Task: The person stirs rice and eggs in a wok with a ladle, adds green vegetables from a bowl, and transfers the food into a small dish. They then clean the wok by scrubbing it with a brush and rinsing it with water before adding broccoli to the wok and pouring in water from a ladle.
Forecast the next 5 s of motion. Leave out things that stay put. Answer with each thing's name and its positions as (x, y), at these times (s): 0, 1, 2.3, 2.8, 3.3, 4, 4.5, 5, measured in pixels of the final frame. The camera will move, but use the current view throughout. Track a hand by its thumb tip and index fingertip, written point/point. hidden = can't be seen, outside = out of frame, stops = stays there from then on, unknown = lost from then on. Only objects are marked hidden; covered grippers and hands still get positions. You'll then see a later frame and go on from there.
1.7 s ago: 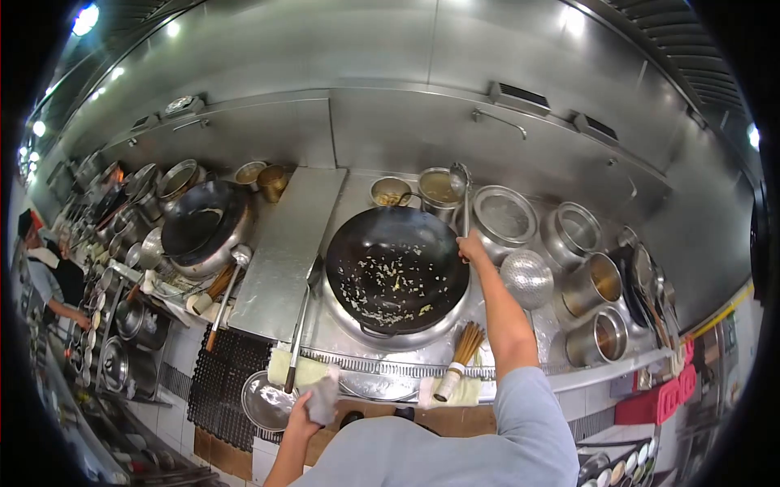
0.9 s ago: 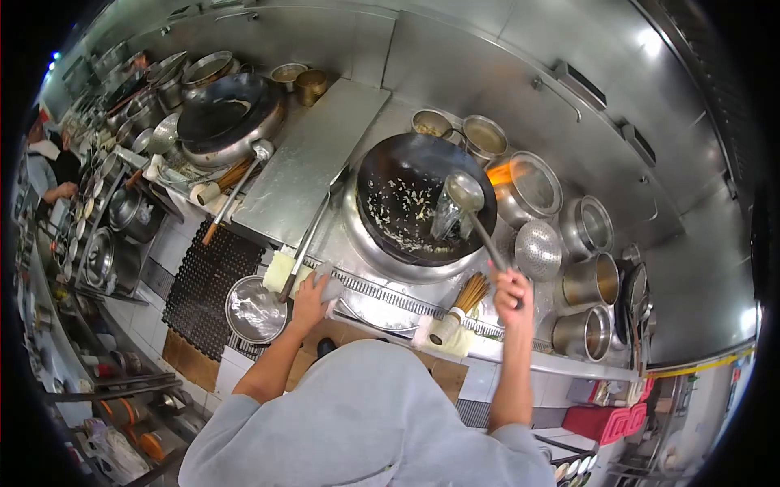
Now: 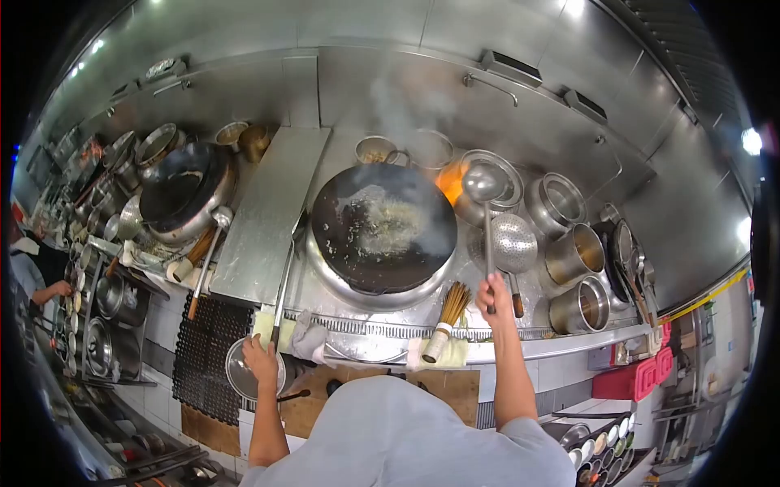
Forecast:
black wok: (384, 228) (381, 228) (423, 202) (403, 228) (384, 228) stops
long steel ladle: (487, 219) (471, 268) (477, 253) (504, 214) (504, 198) (411, 257) (360, 266) (354, 270)
bamboo wok brush: (446, 323) (446, 323) (446, 323) (446, 323) (446, 323) (446, 323) (450, 317) (416, 233)
left hand: (269, 345)/(261, 343) (347, 286)/(351, 286) (416, 195)/(416, 213) (365, 247)/(369, 263) (356, 279)/(361, 276) (363, 300)/(360, 290) (342, 287)/(355, 292) (337, 302)/(341, 294)
right hand: (488, 278)/(490, 269) (513, 316)/(505, 310) (478, 306)/(493, 285) (505, 263)/(503, 252) (507, 215)/(507, 217) (448, 283)/(437, 285) (440, 330)/(453, 322) (427, 253)/(432, 238)

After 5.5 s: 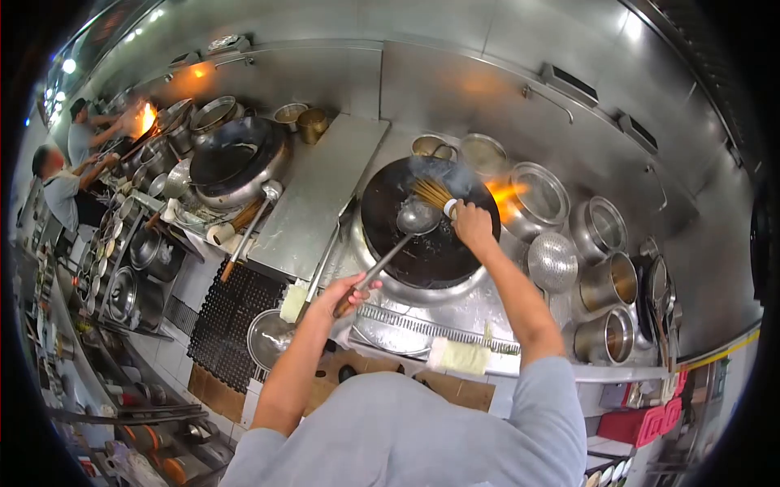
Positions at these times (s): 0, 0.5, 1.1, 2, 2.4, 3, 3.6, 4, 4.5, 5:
long steel ladle: (392, 252) (386, 240) (377, 266) (399, 230) (378, 252) (377, 238) (377, 224) (379, 230) (376, 255) (356, 241)
bamboo wok brush: (444, 202) (442, 193) (468, 252) (480, 241) (470, 244) (487, 228) (482, 247) (453, 248) (468, 227) (479, 241)
left hand: (364, 273)/(377, 281) (363, 276)/(368, 260) (344, 294)/(343, 280) (360, 256)/(348, 246) (344, 262)/(327, 253) (342, 265)/(325, 263) (347, 262)/(334, 264) (348, 266)/(337, 270) (336, 271)/(321, 266) (326, 270)/(312, 270)
right hand: (453, 229)/(457, 213) (453, 224)/(465, 201) (485, 267)/(487, 247) (489, 291)/(507, 265) (492, 283)/(505, 251) (507, 266)/(515, 239) (486, 280)/(502, 255) (458, 294)/(475, 267) (480, 264)/(488, 237) (489, 276)/(494, 251)

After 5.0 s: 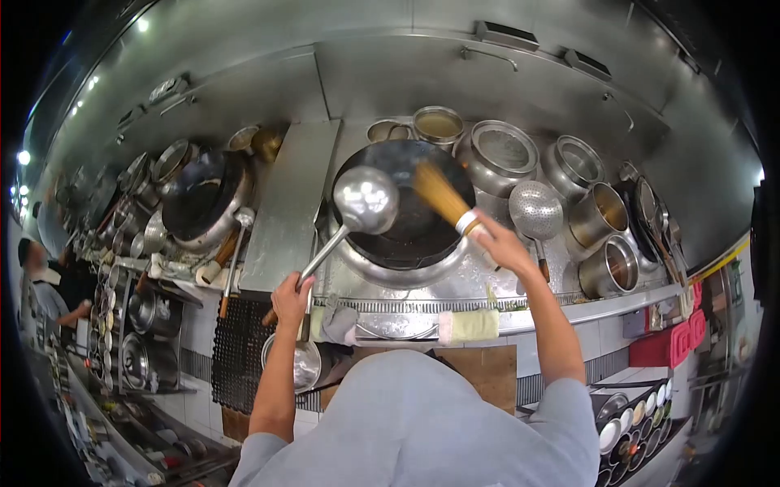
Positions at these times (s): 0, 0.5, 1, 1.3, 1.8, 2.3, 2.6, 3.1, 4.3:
long steel ladle: (334, 241) (335, 237) (475, 269) (480, 295) stops
bamboo wok brush: (453, 207) (442, 259) (522, 314) (487, 227) (426, 221) (393, 174) (392, 182) (459, 234) (438, 268)
left hand: (313, 277)/(301, 281) (330, 266)/(336, 280) (463, 291)/(455, 283) (476, 308)/(473, 300) (300, 351)/(301, 352) (293, 368)/(294, 366) (275, 383)/(275, 382) (327, 317)/(320, 307) (421, 260)/(413, 257)
right hand: (472, 238)/(471, 213) (460, 291)/(467, 268) (507, 332)/(512, 326) (494, 272)/(506, 248) (444, 227)/(445, 202) (395, 204)/(413, 183) (397, 211)/(404, 185) (485, 247)/(473, 221) (467, 290)/(453, 272)

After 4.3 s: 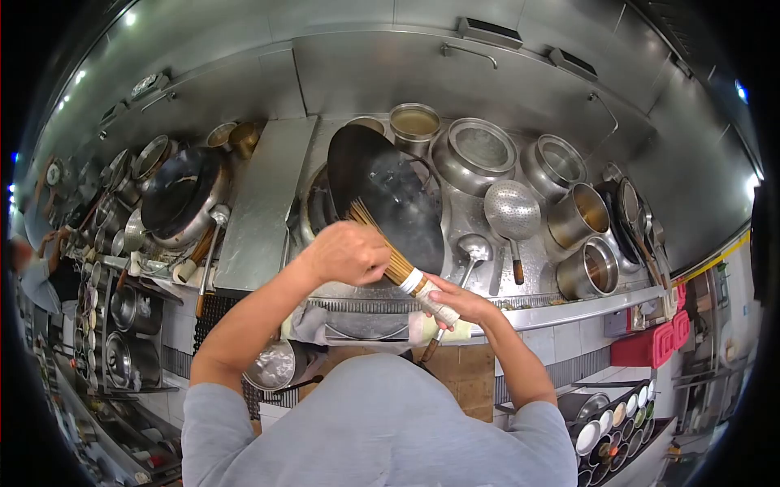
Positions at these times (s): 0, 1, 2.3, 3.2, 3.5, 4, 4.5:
black wok: (385, 201) (373, 207) (357, 224) (360, 217) (359, 218) (366, 217) (372, 199)
bamboo wok brush: (402, 270) (479, 228) (394, 209) (425, 266) (374, 287) (433, 294) (434, 294)
left hand: (381, 263)/(373, 260) (369, 279)/(360, 282) (314, 258)/(319, 281) (295, 233)/(297, 258) (295, 237)/(298, 263) (314, 272)/(325, 283) (358, 262)/(368, 267)
right hand: (431, 294)/(419, 274) (470, 250)/(471, 252) (378, 231)/(384, 224) (443, 297)/(449, 278) (408, 315)/(405, 285) (425, 313)/(431, 306) (453, 434)/(451, 427)

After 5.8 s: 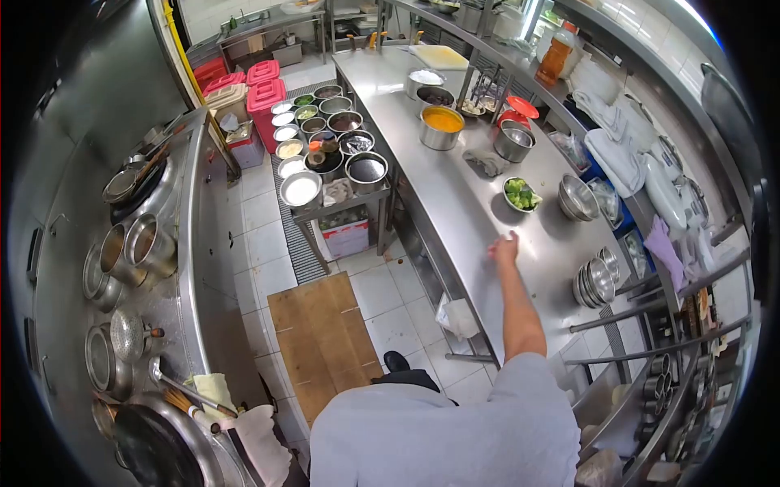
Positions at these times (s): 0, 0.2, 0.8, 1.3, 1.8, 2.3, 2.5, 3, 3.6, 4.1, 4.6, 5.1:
long steel ladle: (185, 388) (185, 388) (185, 388) (185, 388) (187, 385) (114, 364) (105, 353) (98, 354) (128, 428) (103, 352) (97, 354) (114, 405)
small steel bowl: (520, 196) (520, 195) (468, 221) (266, 427) outside outside outside outside (149, 466) hidden outside (147, 467)
broccoli florets: (522, 194) (521, 193) (469, 220) (270, 423) outside outside outside outside (152, 463) (146, 470) stops
left hand: (309, 396)/(308, 389) (322, 398)/(319, 394) (338, 398)/(335, 395) (259, 433)/(265, 432) outside outside outside outside (161, 474)/(162, 471) outside/(121, 486) outside (161, 476)/(164, 474)
right hand: (499, 235)/(506, 232) (525, 211)/(524, 215) (486, 237)/(486, 235) (292, 388)/(294, 385) (217, 396)/(226, 400) (134, 380)/(136, 378) (118, 367)/(118, 363) (96, 357)/(97, 361) (128, 418)/(132, 428) (117, 366)/(116, 360) (93, 356)/(95, 358) (109, 399)/(112, 410)

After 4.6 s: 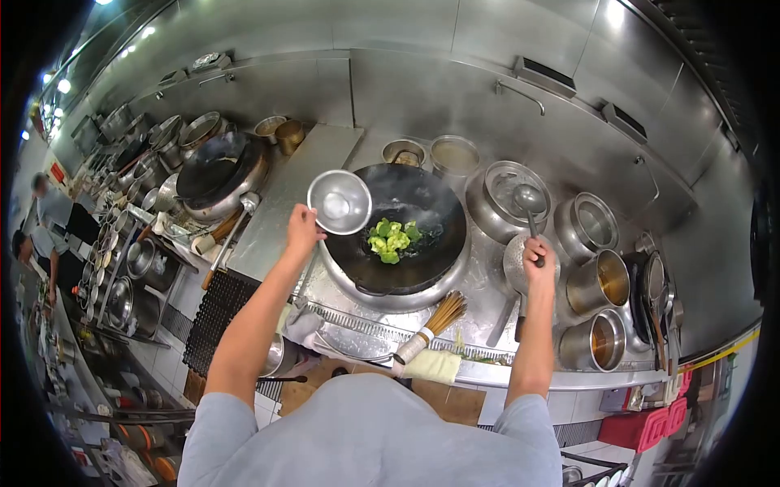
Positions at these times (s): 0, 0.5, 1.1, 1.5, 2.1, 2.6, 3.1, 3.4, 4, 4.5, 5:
long steel ladle: (533, 223) (487, 264) (502, 298) (486, 344) (512, 281) (523, 221) (498, 256) (453, 273) (484, 336) (486, 344) (486, 344)
small steel bowl: (339, 202) (395, 234) (392, 181) (377, 175) (354, 244) (311, 254) (391, 237) (412, 242) (346, 190) (425, 329) (466, 471)
left hand: (313, 210)/(314, 215) (374, 231)/(375, 234) (378, 194)/(384, 189) (353, 187)/(353, 187) (325, 258)/(326, 260) (288, 273)/(289, 279) (373, 237)/(371, 241) (399, 233)/(397, 235) (323, 198)/(322, 199) (397, 320)/(393, 326) (371, 425)/(382, 424)
right hand: (539, 237)/(537, 239) (499, 309)/(485, 303) (459, 364)/(481, 349) (451, 399)/(472, 386) (488, 335)/(485, 338) (522, 240)/(517, 238) (507, 306)/(494, 298) (455, 341)/(449, 331) (458, 390)/(475, 381) (440, 366)/(451, 344) outside/(445, 479)

